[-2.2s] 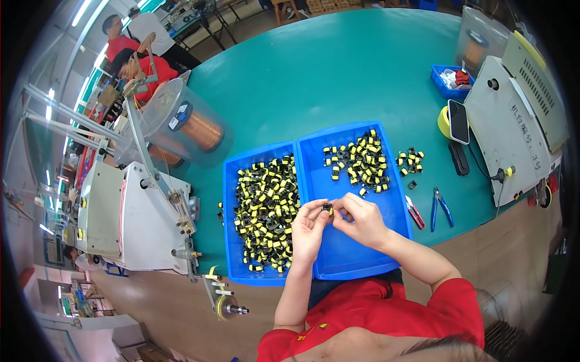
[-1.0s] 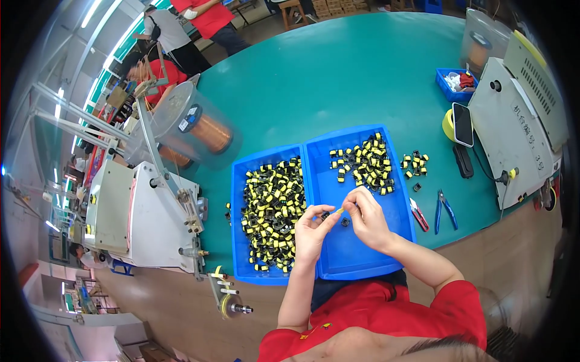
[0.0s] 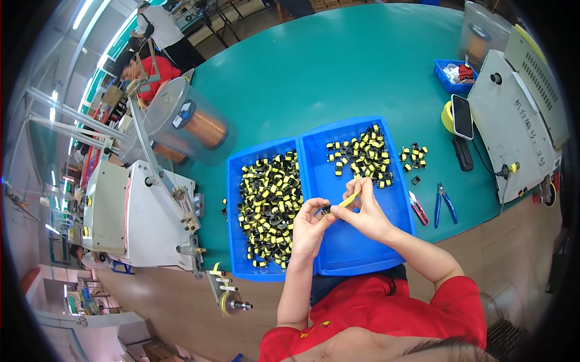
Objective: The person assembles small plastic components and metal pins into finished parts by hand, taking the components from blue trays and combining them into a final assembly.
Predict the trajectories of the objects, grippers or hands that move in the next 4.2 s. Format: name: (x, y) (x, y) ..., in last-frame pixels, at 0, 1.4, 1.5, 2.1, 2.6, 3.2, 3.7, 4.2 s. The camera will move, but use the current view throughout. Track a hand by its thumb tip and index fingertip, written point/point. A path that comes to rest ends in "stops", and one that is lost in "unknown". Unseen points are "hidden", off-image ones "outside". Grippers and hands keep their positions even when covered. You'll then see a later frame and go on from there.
left hand: (333, 214)/(324, 201) (327, 209)/(334, 199) (327, 209)/(334, 198) (324, 207)/(335, 198) (332, 209)/(333, 198) (331, 208)/(336, 195) (327, 205)/(330, 192) (327, 205)/(331, 192)

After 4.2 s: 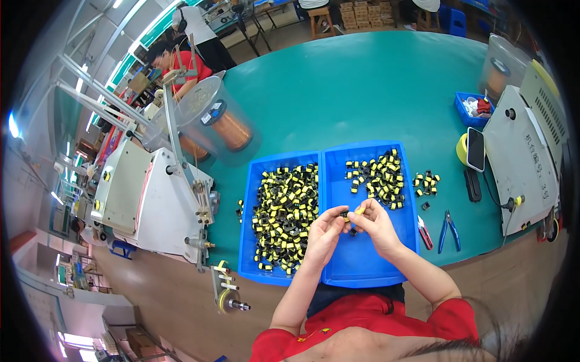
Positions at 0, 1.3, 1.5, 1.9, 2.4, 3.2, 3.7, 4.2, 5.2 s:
black bobbin with yellow tape: (345, 215) (347, 217) (344, 217) (343, 219) (343, 216) (340, 218) (339, 212) (345, 225) (302, 237)
left hand: (341, 217)/(346, 206) (341, 217)/(349, 208) (337, 215)/(347, 207) (335, 217)/(347, 208) (339, 216)/(344, 206) (334, 216)/(343, 208) (344, 216)/(340, 203) (346, 229)/(342, 214) (298, 237)/(302, 226)
right hand: (352, 214)/(360, 211) (358, 205)/(359, 210) (360, 204)/(359, 211) (358, 205)/(360, 214) (354, 214)/(357, 217) (350, 216)/(349, 218) (351, 215)/(348, 212) (352, 222)/(350, 219) (357, 199)/(350, 186)

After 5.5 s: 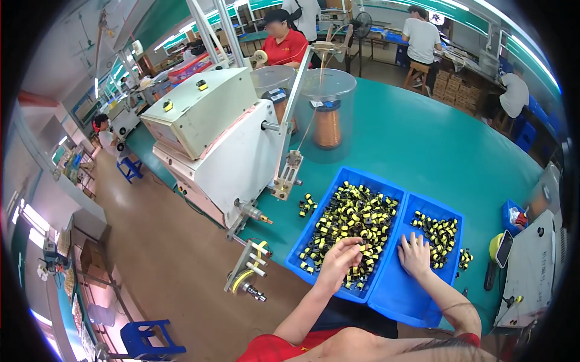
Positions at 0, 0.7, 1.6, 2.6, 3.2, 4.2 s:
handful of yellow and black bobbins: hidden (413, 246) (402, 266) (415, 268) (417, 270) (421, 267)
left hand: (356, 247)/(360, 239) (351, 245)/(362, 237) (388, 255)/(390, 243) (400, 251)/(405, 242) (399, 252)/(399, 243) (403, 260)/(414, 251)
right hand: (401, 248)/(405, 235) (399, 251)/(406, 242) (404, 246)/(396, 250) (428, 251)/(409, 245) (429, 252)/(409, 247) (432, 251)/(412, 250)

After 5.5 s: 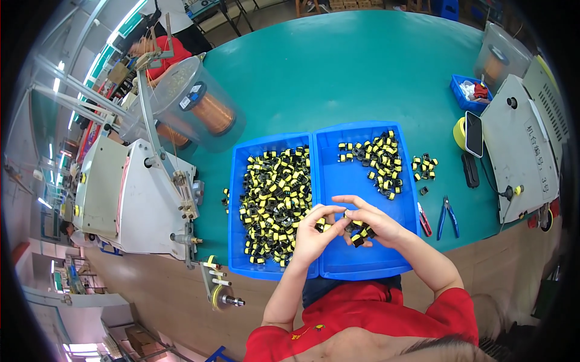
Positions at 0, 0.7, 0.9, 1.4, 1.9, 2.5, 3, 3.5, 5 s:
handful of yellow and black bobbins: (359, 231) (360, 213) (360, 210) (356, 225) (359, 219) (356, 225) (364, 211) (361, 223) (356, 212)
left hand: (344, 221)/(342, 211) (338, 215)/(340, 202) (327, 210)/(323, 197) (329, 220)/(320, 204) (326, 208)/(330, 194) (345, 216)/(338, 204) (324, 208)/(333, 200) (346, 219)/(340, 202) (322, 207)/(331, 197)
right hand: (350, 209)/(336, 200) (348, 215)/(349, 200) (347, 210)/(347, 201) (355, 195)/(345, 215) (356, 205)/(343, 202) (352, 200)/(336, 196) (358, 195)/(348, 194) (353, 199)/(339, 201) (359, 195)/(346, 201)

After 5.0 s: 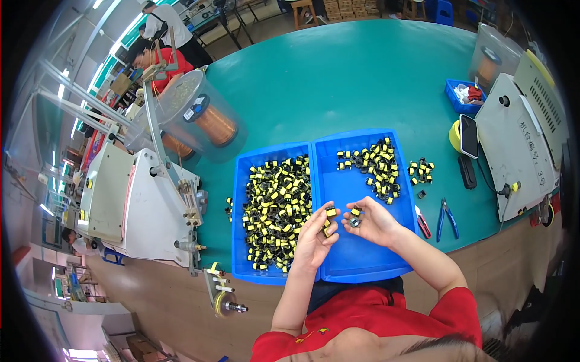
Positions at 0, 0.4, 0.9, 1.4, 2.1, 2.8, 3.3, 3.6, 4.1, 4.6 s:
black bobbin with yellow tape: hidden hidden hidden hidden (347, 218) (333, 215) (326, 212) (327, 211) (337, 216) (331, 221)
black bobbin with yellow tape: (326, 225) (326, 227) (326, 225) (326, 224) (305, 233) (320, 233) (318, 226) (316, 221) (323, 226) hidden
left hand: (322, 212)/(331, 203) (322, 213)/(332, 203) (281, 221)/(275, 212) (344, 220)/(336, 205) (301, 221)/(312, 207) (333, 221)/(326, 212) (323, 217)/(322, 203) (338, 218)/(329, 201) (345, 220)/(341, 205) (338, 218)/(333, 206)
right hand: (358, 200)/(346, 206) (358, 199)/(342, 206) (355, 198)/(338, 212) (350, 203)/(341, 224) (349, 209)/(331, 207) (350, 203)/(334, 194) (341, 220)/(336, 206) (344, 215)/(339, 208) (345, 218)/(348, 215) (346, 221)/(350, 222)

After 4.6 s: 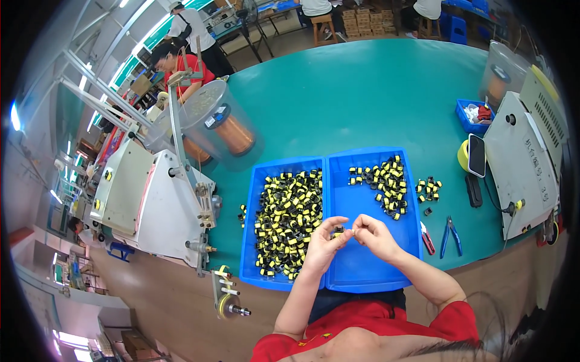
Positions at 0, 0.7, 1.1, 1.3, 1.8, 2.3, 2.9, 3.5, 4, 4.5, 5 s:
black bobbin with yellow tape: (339, 233) (334, 230) (340, 236) (338, 235) (339, 231) (345, 232) (349, 233) (350, 229) stops
right hand: (353, 233)/(357, 235) (357, 221)/(359, 228) (354, 225)/(363, 227) (354, 225)/(364, 227) (356, 225)/(373, 219) (356, 224)/(375, 218) (357, 220)/(373, 220) (356, 224)/(371, 226) (355, 222)/(369, 222) (357, 223)/(371, 226) (358, 218)/(370, 220)

